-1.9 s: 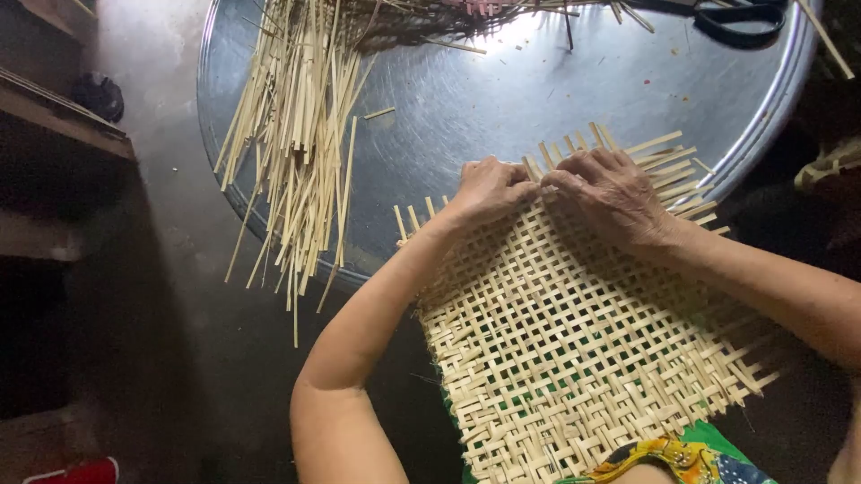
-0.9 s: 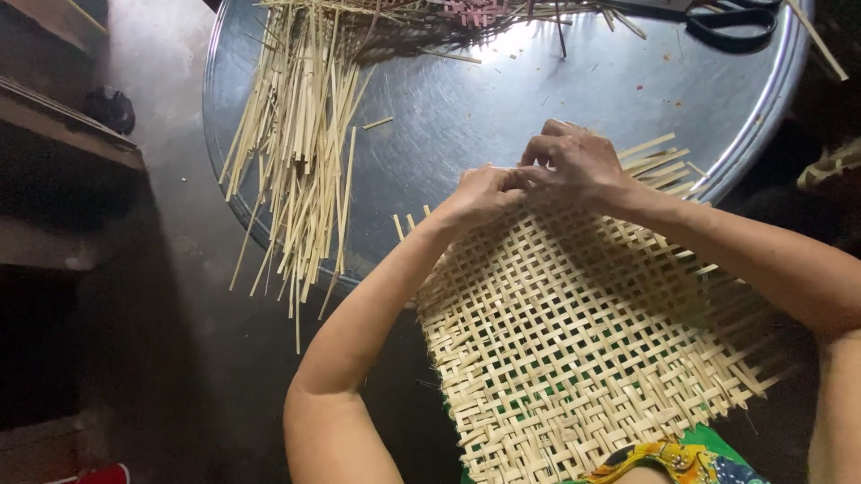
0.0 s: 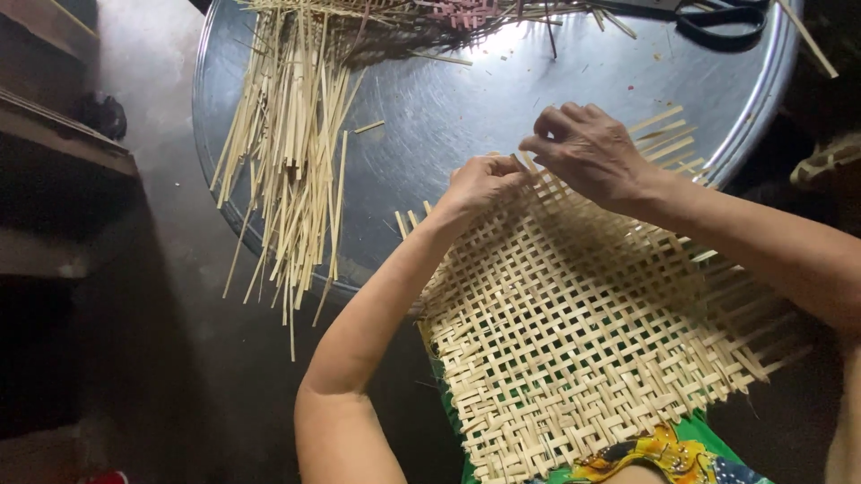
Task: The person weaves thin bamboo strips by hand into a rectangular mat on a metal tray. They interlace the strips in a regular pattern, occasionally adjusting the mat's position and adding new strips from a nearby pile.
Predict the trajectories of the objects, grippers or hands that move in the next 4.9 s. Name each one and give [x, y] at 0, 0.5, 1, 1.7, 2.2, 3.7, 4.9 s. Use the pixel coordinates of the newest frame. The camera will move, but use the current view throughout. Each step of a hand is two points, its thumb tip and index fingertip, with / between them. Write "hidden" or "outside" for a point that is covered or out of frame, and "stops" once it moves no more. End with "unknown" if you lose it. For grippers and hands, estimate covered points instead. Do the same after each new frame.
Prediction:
left hand: [534, 168]/[533, 172] [539, 168]/[536, 173] [538, 167]/[533, 181] [536, 175]/[531, 180] [553, 168]/[538, 176] [560, 231]/[546, 187] [556, 209]/[555, 173]
right hand: [538, 158]/[535, 151] [527, 160]/[527, 147] [531, 160]/[531, 146] [533, 156]/[533, 149] [546, 149]/[554, 147] [587, 172]/[587, 167] [556, 155]/[564, 153]

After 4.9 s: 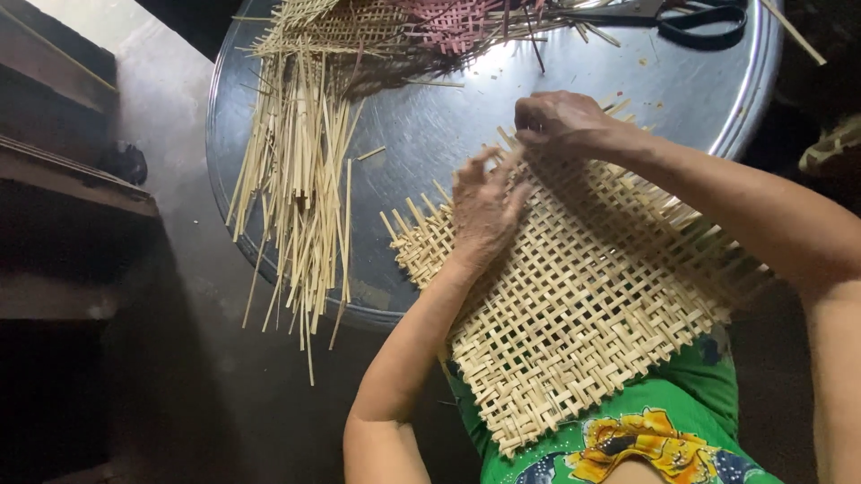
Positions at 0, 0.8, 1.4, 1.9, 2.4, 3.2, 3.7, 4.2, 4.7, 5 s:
left hand: [528, 185]/[520, 151] [505, 168]/[497, 156] [505, 171]/[500, 164] [505, 170]/[501, 163] [507, 170]/[498, 160] [508, 161]/[501, 155] [504, 148]/[500, 157] [508, 174]/[502, 149] [507, 163]/[497, 154] [501, 161]/[498, 157]
right hand: [521, 133]/[528, 129] [498, 145]/[490, 138] [494, 143]/[492, 136] [490, 146]/[488, 134] [494, 145]/[479, 144] [517, 149]/[494, 164] [514, 154]/[497, 161] [515, 151]/[517, 150] stops

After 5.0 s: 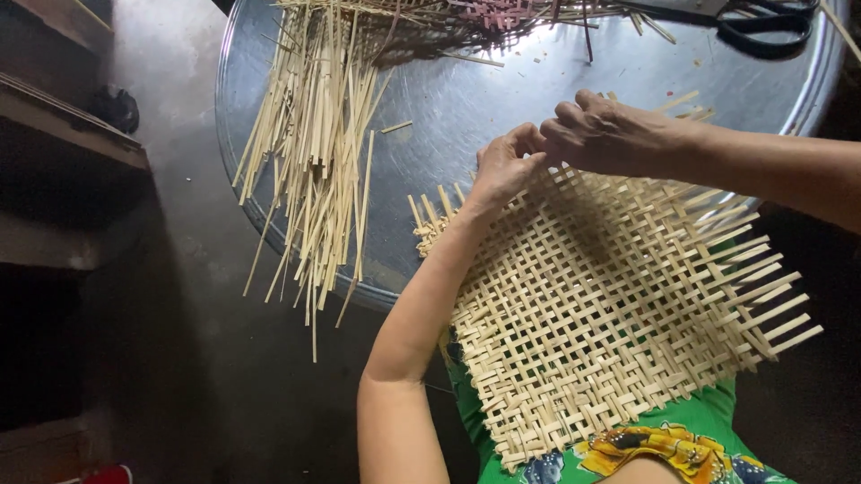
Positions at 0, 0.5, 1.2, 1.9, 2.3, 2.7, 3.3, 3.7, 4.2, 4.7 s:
right hand: [565, 145]/[569, 146] [572, 143]/[575, 150] [582, 133]/[567, 143] [553, 169]/[527, 142] [571, 156]/[585, 173] [560, 162]/[567, 174] [573, 153]/[567, 158] [567, 168]/[564, 178] [570, 165]/[561, 173] [567, 156]/[542, 167]

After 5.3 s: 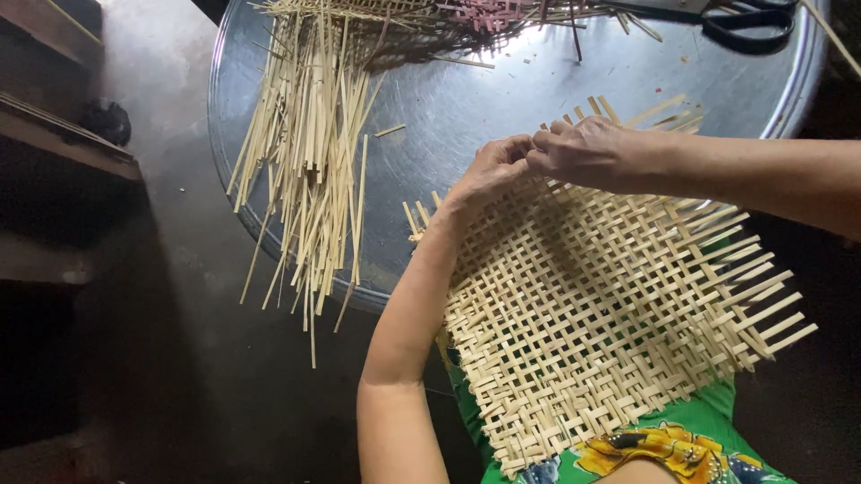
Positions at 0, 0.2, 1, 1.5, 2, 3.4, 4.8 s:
square woven bamboo mat: [573, 300] [574, 299] [575, 297] [576, 301] [578, 293] [568, 282] [608, 284]
left hand: [548, 152]/[544, 165] [547, 156]/[546, 165] [553, 161]/[557, 159] [559, 169]/[556, 163] [566, 154]/[548, 155] unknown
right hand: [574, 152]/[541, 153] [571, 165]/[540, 162] [575, 135]/[564, 128] [575, 191]/[566, 190] [621, 176]/[600, 160] [613, 185]/[587, 162] [633, 206]/[624, 172]

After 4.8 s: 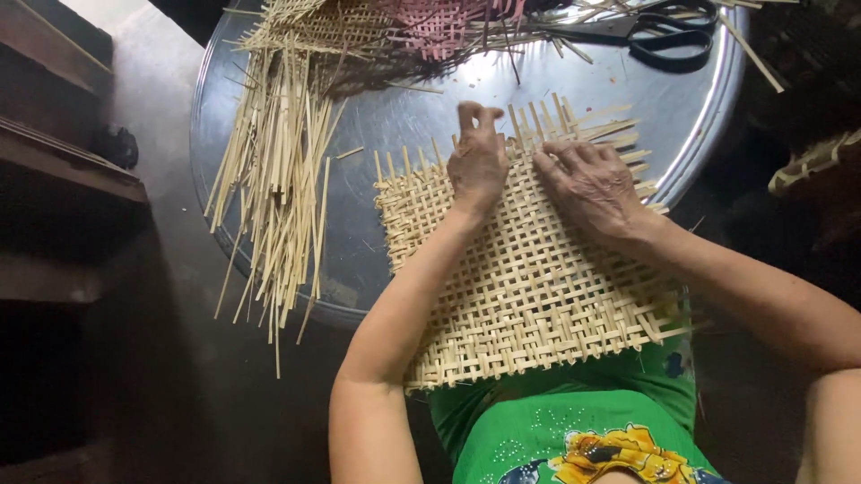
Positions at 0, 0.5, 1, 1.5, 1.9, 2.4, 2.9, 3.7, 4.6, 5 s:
left hand: [499, 140]/[498, 118] [515, 138]/[501, 121] [516, 138]/[509, 133] [522, 139]/[518, 133] [519, 132]/[517, 130] [515, 124]/[520, 122] [524, 130]/[519, 134] [521, 131]/[512, 118] stops
right hand: [547, 187]/[534, 155] [541, 175]/[528, 162] [531, 174]/[531, 164] [550, 153]/[541, 148] [521, 112]/[511, 111] [512, 119]/[497, 129] [525, 117]/[518, 123] [541, 119]/[530, 114] [530, 139]/[544, 154] [542, 123]/[532, 128]

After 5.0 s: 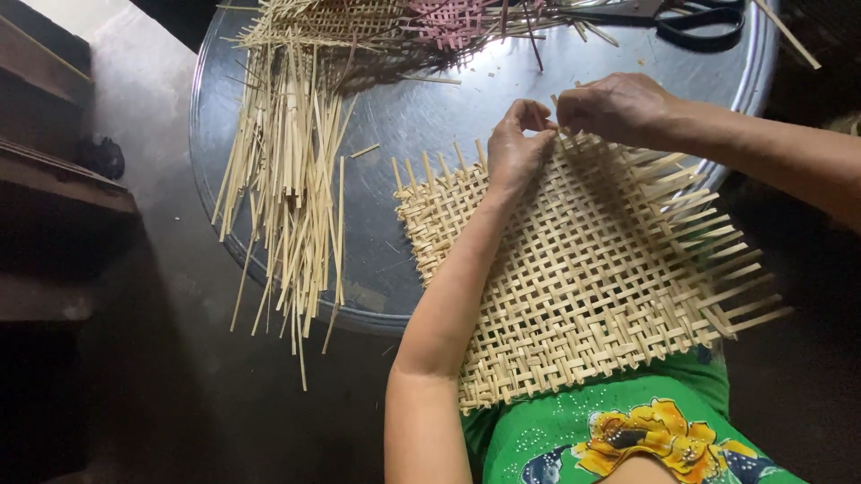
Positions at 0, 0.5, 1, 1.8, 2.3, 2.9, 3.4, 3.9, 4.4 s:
left hand: [556, 130]/[550, 119] [545, 133]/[546, 119] [535, 139]/[541, 118] [533, 144]/[542, 121] [553, 131]/[546, 121] [550, 132]/[545, 122] [552, 121]/[534, 100] [552, 130]/[553, 133] [542, 134]/[553, 126]
right hand: [574, 118]/[563, 124] [564, 150]/[551, 146] [558, 142]/[556, 137] [559, 133]/[547, 138] [569, 118]/[561, 104] [555, 138]/[560, 127] [596, 122]/[601, 87] [593, 128]/[601, 102] [592, 128]/[598, 108]

